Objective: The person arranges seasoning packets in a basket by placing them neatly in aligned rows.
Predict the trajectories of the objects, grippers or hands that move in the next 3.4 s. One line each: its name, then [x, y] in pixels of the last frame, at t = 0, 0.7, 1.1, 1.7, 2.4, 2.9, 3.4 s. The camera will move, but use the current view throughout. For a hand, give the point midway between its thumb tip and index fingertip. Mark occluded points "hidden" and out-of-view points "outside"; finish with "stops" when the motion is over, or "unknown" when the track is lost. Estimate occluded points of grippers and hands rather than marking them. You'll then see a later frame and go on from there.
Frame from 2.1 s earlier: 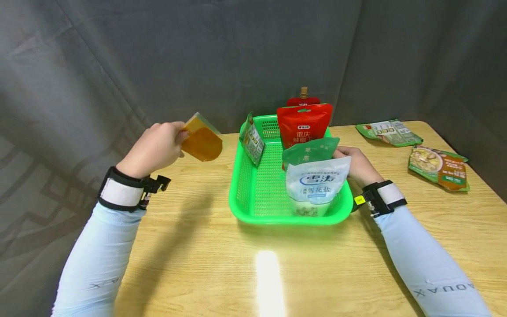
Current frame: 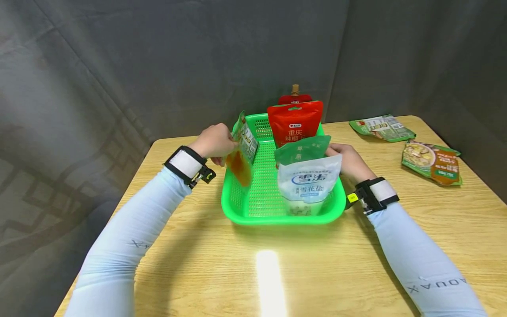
left hand: [236, 151] [232, 148] [232, 149] [228, 147] [221, 166] [237, 179] [240, 186]

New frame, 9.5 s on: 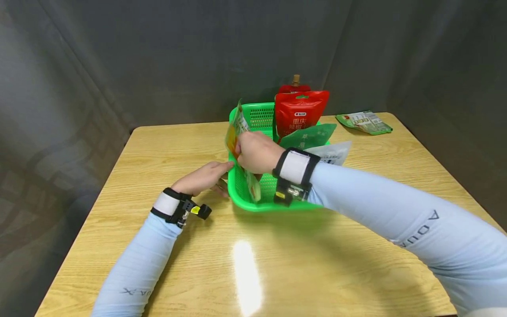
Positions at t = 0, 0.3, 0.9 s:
right hand: [246, 160] [238, 163] [231, 157]

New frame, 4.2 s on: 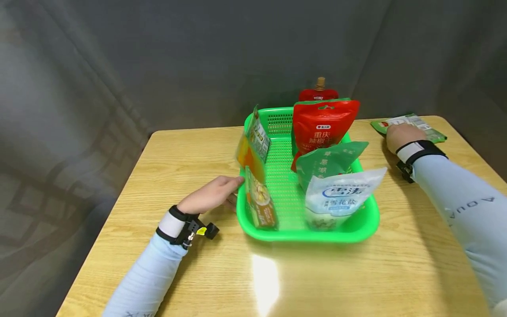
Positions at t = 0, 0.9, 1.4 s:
green and brown mushroom chicken soup packet: [412, 126] [423, 120] [432, 115]

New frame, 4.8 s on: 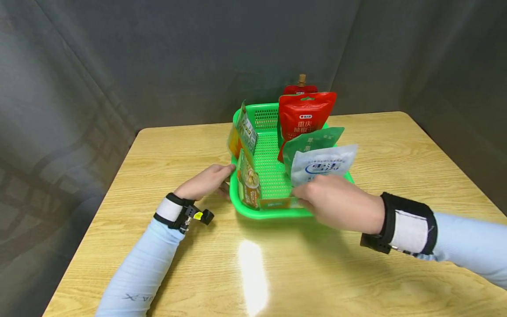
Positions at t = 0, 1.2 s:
right hand: [308, 207] [319, 145]

